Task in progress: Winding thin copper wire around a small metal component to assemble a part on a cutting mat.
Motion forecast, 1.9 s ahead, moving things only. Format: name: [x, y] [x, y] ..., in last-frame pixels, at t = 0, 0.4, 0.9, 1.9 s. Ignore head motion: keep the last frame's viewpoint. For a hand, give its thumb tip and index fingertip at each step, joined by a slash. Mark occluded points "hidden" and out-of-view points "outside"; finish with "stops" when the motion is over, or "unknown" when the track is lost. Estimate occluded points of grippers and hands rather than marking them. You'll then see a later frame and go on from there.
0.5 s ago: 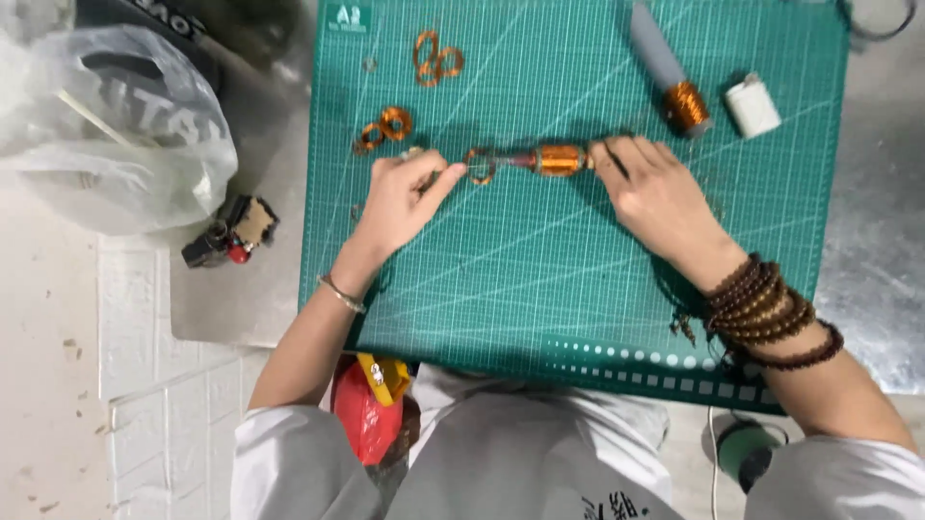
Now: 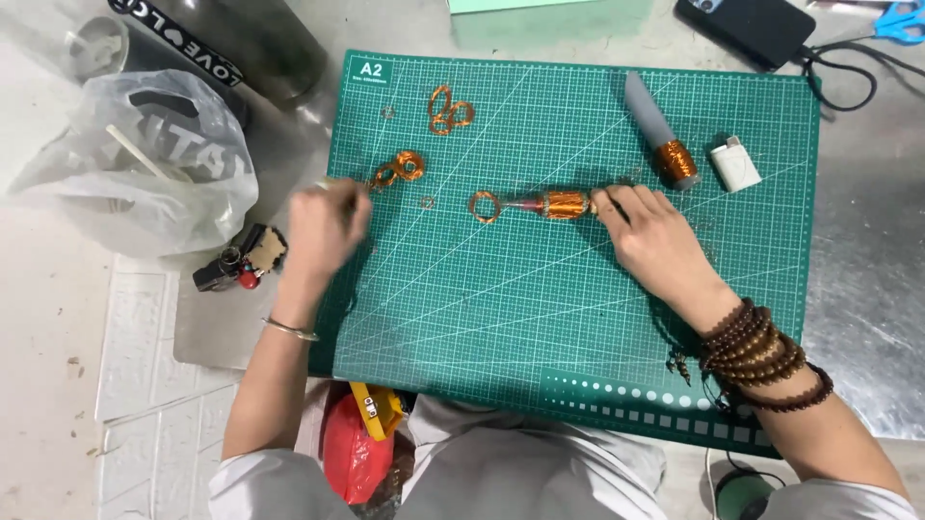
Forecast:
small copper wire ring: [484, 207] [489, 223] [495, 244] hidden
left hand: [372, 194]/[369, 212] [530, 221]/[527, 197] [502, 216]/[495, 225] [552, 225]/[559, 190]

